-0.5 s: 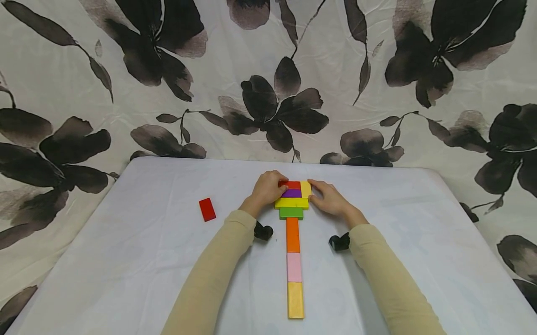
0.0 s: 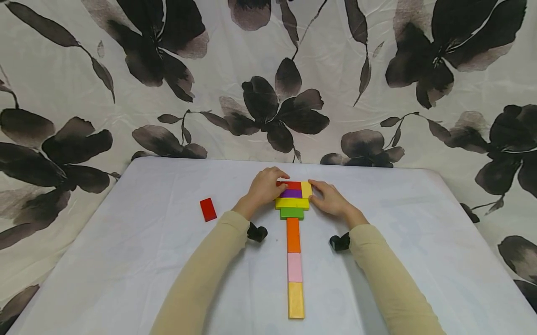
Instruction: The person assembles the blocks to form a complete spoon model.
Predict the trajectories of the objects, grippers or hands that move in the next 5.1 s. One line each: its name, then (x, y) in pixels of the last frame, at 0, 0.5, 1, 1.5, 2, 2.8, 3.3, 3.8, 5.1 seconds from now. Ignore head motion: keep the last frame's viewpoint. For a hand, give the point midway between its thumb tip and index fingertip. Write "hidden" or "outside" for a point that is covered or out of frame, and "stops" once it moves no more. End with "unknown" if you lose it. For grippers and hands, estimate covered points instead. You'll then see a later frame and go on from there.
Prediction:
red rectangular block: (208, 209) (208, 209) (208, 209) (208, 209) (208, 210) (209, 210) (208, 210) (208, 211) (258, 191)
left hand: (280, 182) (266, 187) (228, 194) (198, 203) (203, 207) (205, 210) (198, 209) (198, 209) (247, 189)

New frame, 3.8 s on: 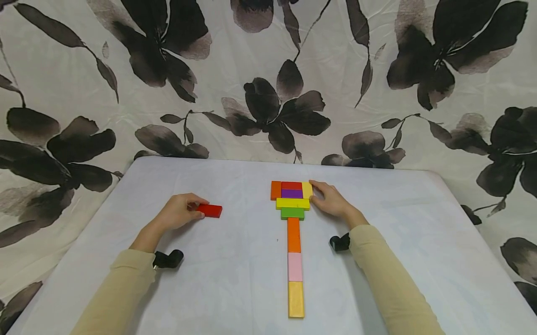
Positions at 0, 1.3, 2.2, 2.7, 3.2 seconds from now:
red rectangular block: (210, 210) (259, 191) (282, 175) (287, 174) (291, 177)
left hand: (199, 208) (248, 189) (271, 174) (276, 173) (280, 175)

